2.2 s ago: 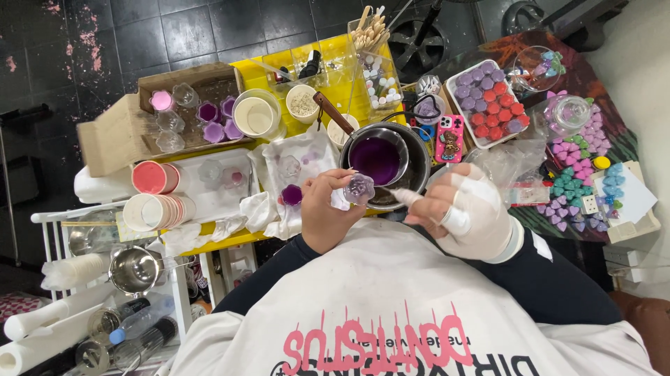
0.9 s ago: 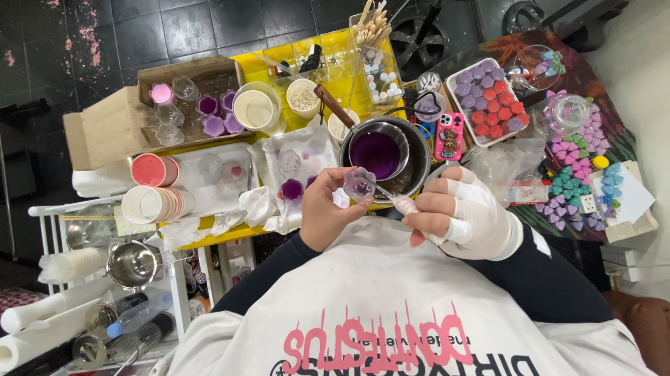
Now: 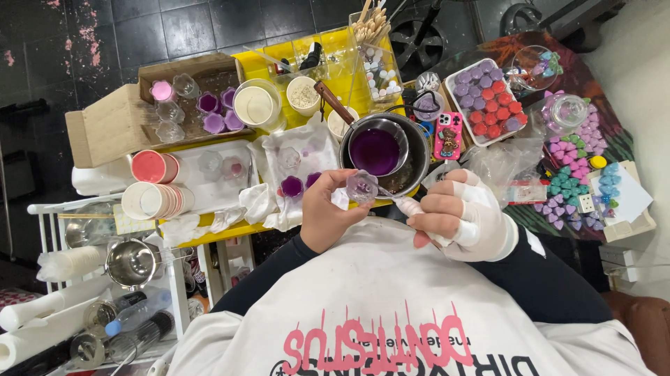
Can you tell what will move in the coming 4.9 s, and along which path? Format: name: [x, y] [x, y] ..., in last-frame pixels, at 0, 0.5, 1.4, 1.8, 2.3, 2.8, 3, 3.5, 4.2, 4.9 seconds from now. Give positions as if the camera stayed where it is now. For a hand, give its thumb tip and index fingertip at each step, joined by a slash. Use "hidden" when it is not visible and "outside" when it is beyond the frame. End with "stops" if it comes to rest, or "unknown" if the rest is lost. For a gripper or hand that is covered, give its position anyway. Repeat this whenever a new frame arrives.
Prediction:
metal tool with pink-white wrapped handle: [408, 206] [399, 212] [403, 211] [399, 214] [406, 214] [405, 207] [398, 215] [404, 210] [398, 213] [407, 201]
right hand: [405, 238]/[412, 220] [397, 243]/[401, 224] [404, 245]/[406, 222] [397, 243]/[399, 226] [406, 244]/[409, 227] [403, 227]/[407, 216] [395, 246]/[398, 228] [401, 237]/[404, 220] [396, 241]/[401, 227] [403, 207]/[414, 203]

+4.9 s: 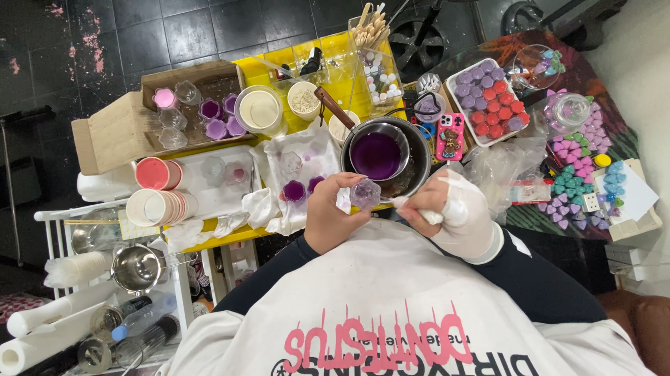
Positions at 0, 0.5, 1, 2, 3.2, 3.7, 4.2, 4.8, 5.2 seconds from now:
clear flower-shaped mold: [365, 193] [365, 187] [345, 174] [364, 166] [353, 170] [372, 163] [373, 170] [367, 177] [366, 181]
metal tool with pink-white wrapped handle: [404, 204] [437, 176] [423, 147] [440, 155] [429, 149] [448, 152] [406, 193] [392, 203] [392, 202]
left hand: [367, 209]/[359, 181] [371, 200]/[358, 176] [357, 186]/[336, 165] [370, 183]/[356, 158] [360, 182]/[345, 161] [375, 177]/[363, 156] [376, 183]/[364, 159] [368, 191]/[355, 167] [369, 195]/[356, 171]
right hand: [401, 209]/[411, 206] [460, 157]/[461, 160] [436, 134]/[439, 137] [460, 135]/[463, 140] [448, 131]/[449, 134] [471, 132]/[474, 136] [397, 211]/[409, 202] [388, 227]/[394, 215] [388, 230]/[390, 213]

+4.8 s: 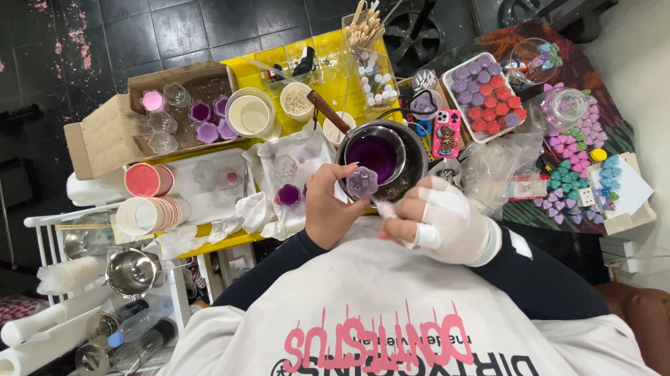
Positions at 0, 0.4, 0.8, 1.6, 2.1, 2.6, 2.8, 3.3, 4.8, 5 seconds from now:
clear flower-shaped mold: [362, 182] [362, 186] [360, 192] stops
metal tool with pink-white wrapped handle: [387, 211] [387, 210] [397, 208] [391, 220] [388, 227] [392, 224] [400, 222] [396, 228] [402, 220] [393, 223]
left hand: [364, 196]/[351, 172] [366, 200]/[352, 177] [365, 207]/[355, 182] [365, 204]/[342, 181] [365, 206]/[344, 184] [365, 207]/[347, 183] [367, 209]/[350, 185] [369, 208]/[353, 185] [368, 208]/[351, 181] [365, 208]/[350, 180]
right hand: [383, 235]/[389, 223] [384, 238]/[386, 221] [404, 238]/[398, 220] [386, 246]/[389, 230] [384, 256]/[392, 247] [393, 251]/[397, 243] [399, 250]/[406, 241] [391, 254]/[398, 245] [399, 252]/[406, 236] [391, 253]/[396, 240]

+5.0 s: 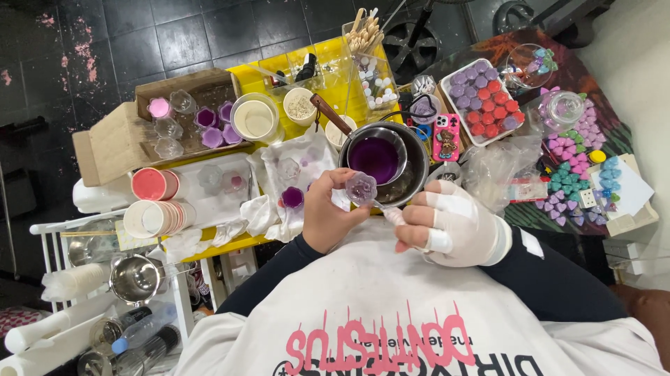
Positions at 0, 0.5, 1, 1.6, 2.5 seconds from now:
clear flower-shaped mold: [361, 188] [360, 191] [358, 190] [358, 189] [377, 158]
metal tool with pink-white wrapped handle: [395, 216] [395, 209] [392, 213] [405, 201] [434, 175]
left hand: [367, 204]/[352, 176] [364, 207]/[352, 180] [362, 205]/[350, 179] [368, 202]/[351, 180] [363, 151]/[379, 152]
right hand: [394, 246]/[398, 233] [390, 235]/[393, 218] [390, 239]/[396, 225] [402, 221]/[414, 208] [435, 190]/[446, 182]

